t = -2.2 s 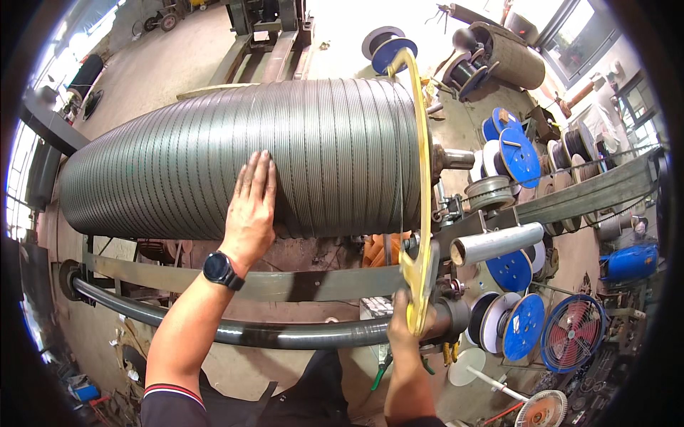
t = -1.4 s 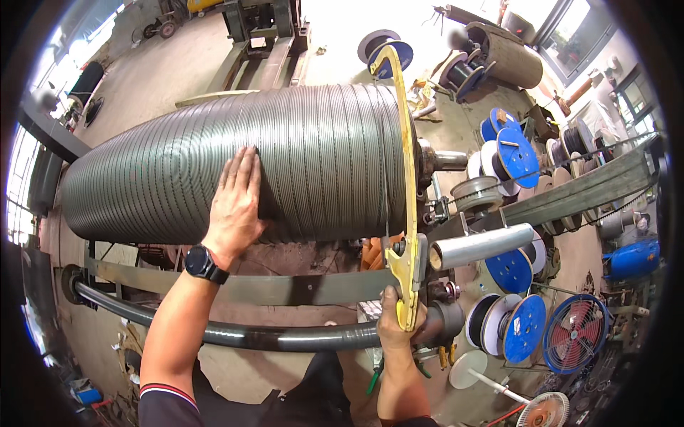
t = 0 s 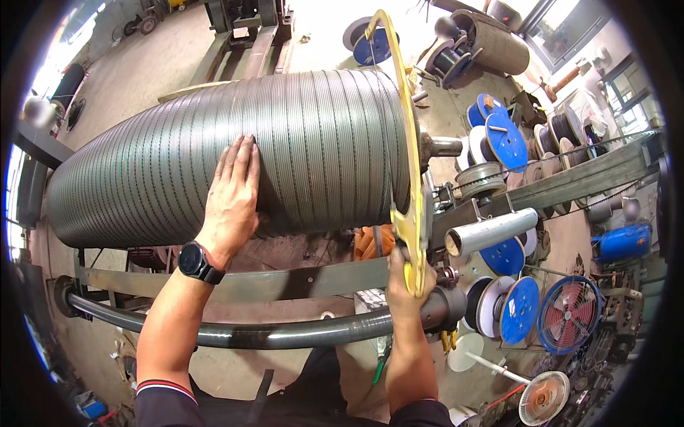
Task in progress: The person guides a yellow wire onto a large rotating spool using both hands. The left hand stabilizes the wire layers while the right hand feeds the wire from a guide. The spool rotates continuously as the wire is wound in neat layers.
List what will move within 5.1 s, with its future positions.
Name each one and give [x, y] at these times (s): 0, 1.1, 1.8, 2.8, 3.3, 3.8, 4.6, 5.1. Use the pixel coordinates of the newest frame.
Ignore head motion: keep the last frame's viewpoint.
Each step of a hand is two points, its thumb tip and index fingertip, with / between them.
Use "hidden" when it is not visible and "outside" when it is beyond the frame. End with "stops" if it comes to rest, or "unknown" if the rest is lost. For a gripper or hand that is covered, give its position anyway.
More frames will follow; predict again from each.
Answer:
yellow hacksaw: [414, 158] [412, 143] [415, 156] [411, 183] [412, 178] [410, 152] [422, 149] [422, 179]
right hand: [393, 260]/[397, 264] [391, 241]/[396, 243] [392, 252]/[396, 247] [393, 284]/[399, 276] [391, 279]/[399, 275] [391, 258]/[396, 254] [394, 260]/[399, 257] [396, 285]/[397, 282]

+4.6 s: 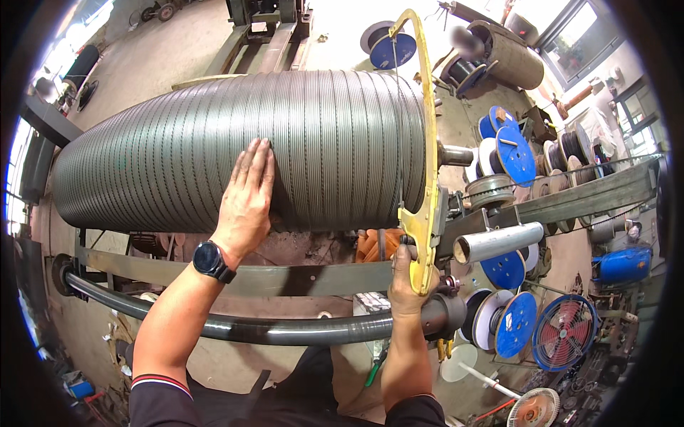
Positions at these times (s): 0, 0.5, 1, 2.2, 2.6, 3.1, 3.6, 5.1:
yellow hacksaw: [432, 155] [430, 184] [426, 185] [426, 181] [422, 177] [419, 158] [421, 177] [424, 151]
right hand: [396, 263]/[401, 260] [396, 287]/[398, 285] [396, 284]/[401, 280] [396, 272]/[400, 271] [395, 271]/[399, 268] [395, 257]/[401, 257] [392, 283]/[398, 285] [393, 253]/[400, 247]

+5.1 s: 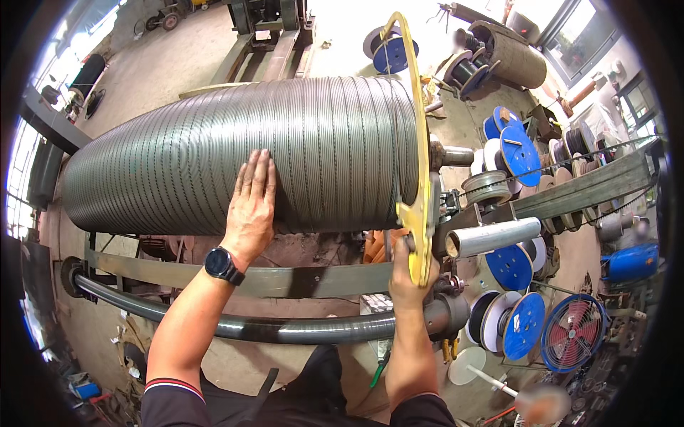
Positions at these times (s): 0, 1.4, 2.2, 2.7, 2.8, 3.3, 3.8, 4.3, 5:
yellow hacksaw: [423, 153] [417, 176] [425, 170] [421, 154] [421, 187] [424, 185] [427, 150] [422, 174] [429, 155]
right hand: [395, 253]/[402, 247] [395, 269]/[399, 266] [396, 260]/[403, 255] [392, 248]/[400, 243] [392, 279]/[399, 275] [398, 281]/[403, 275] [399, 246]/[400, 242] [401, 264]/[400, 268] [398, 254]/[403, 248]

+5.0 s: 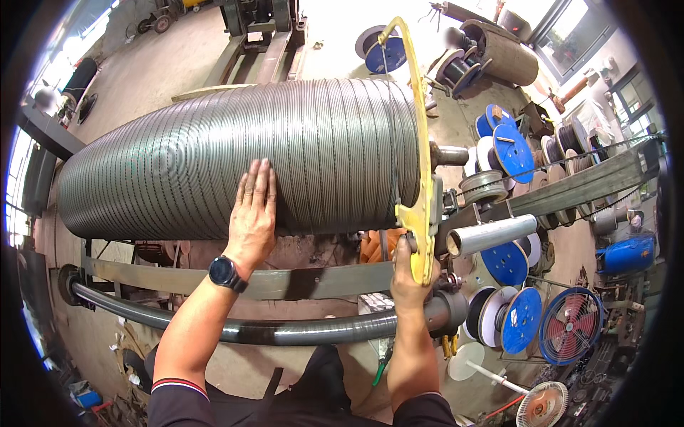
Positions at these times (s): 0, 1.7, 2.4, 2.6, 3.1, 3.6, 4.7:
yellow hacksaw: [424, 155] [412, 181] [412, 161] [416, 182] [417, 154] [415, 172] [422, 159]
left hand: [260, 215]/[268, 172] [266, 228]/[263, 168] [252, 203]/[265, 156] [256, 203]/[266, 158] [258, 210]/[265, 166] [256, 215]/[266, 172] [263, 213]/[270, 174]
right hand: [396, 253]/[400, 247] [395, 278]/[400, 271] [396, 259]/[399, 256] [396, 273]/[401, 268] [396, 252]/[400, 243] [393, 268]/[400, 269] [400, 255]/[400, 256]

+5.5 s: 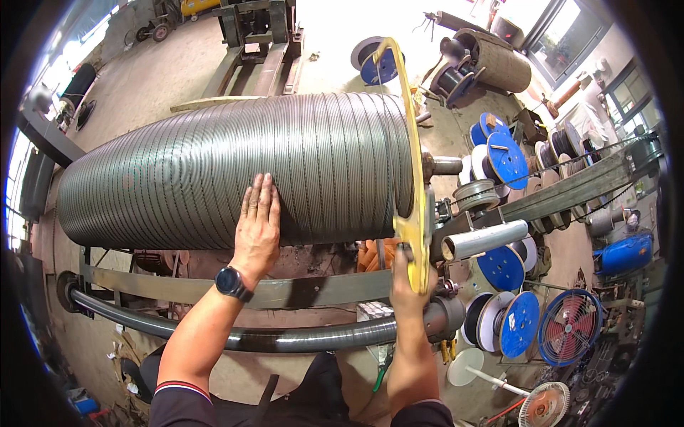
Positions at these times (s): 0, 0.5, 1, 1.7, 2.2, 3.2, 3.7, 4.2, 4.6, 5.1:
yellow hacksaw: [417, 169] [416, 205] [416, 200] [415, 195] [409, 192] [415, 187] [409, 195] [415, 179] [411, 174] [406, 178]
left hand: [262, 225]/[274, 185] [264, 224]/[271, 187] [263, 224]/[270, 186] [261, 223]/[270, 187] [266, 229]/[272, 197] [267, 235]/[273, 202] stops
right hand: [397, 262]/[401, 253] [396, 294]/[401, 289] [395, 293]/[399, 287] [393, 286]/[398, 281] [392, 283]/[398, 284] [396, 287]/[398, 285] [393, 295]/[393, 294] [390, 294]/[398, 288] [392, 284]/[399, 282] [388, 285]/[396, 282]

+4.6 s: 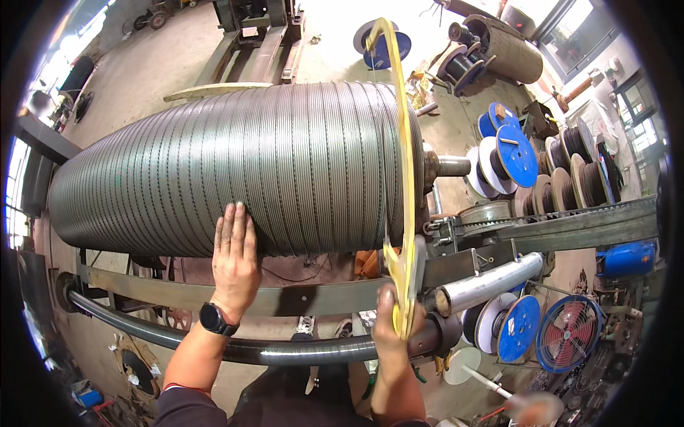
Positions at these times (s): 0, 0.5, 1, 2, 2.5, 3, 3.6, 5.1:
yellow hacksaw: [409, 179] [404, 184] [373, 217] [368, 184] [390, 190] [394, 213] [375, 176] [380, 189]
right hand: [382, 304]/[390, 301] [378, 305]/[387, 301] [376, 328]/[383, 324] [368, 302]/[376, 304] [375, 305]/[382, 304] [376, 323]/[383, 321] [366, 292]/[378, 293] [374, 299]/[380, 302]

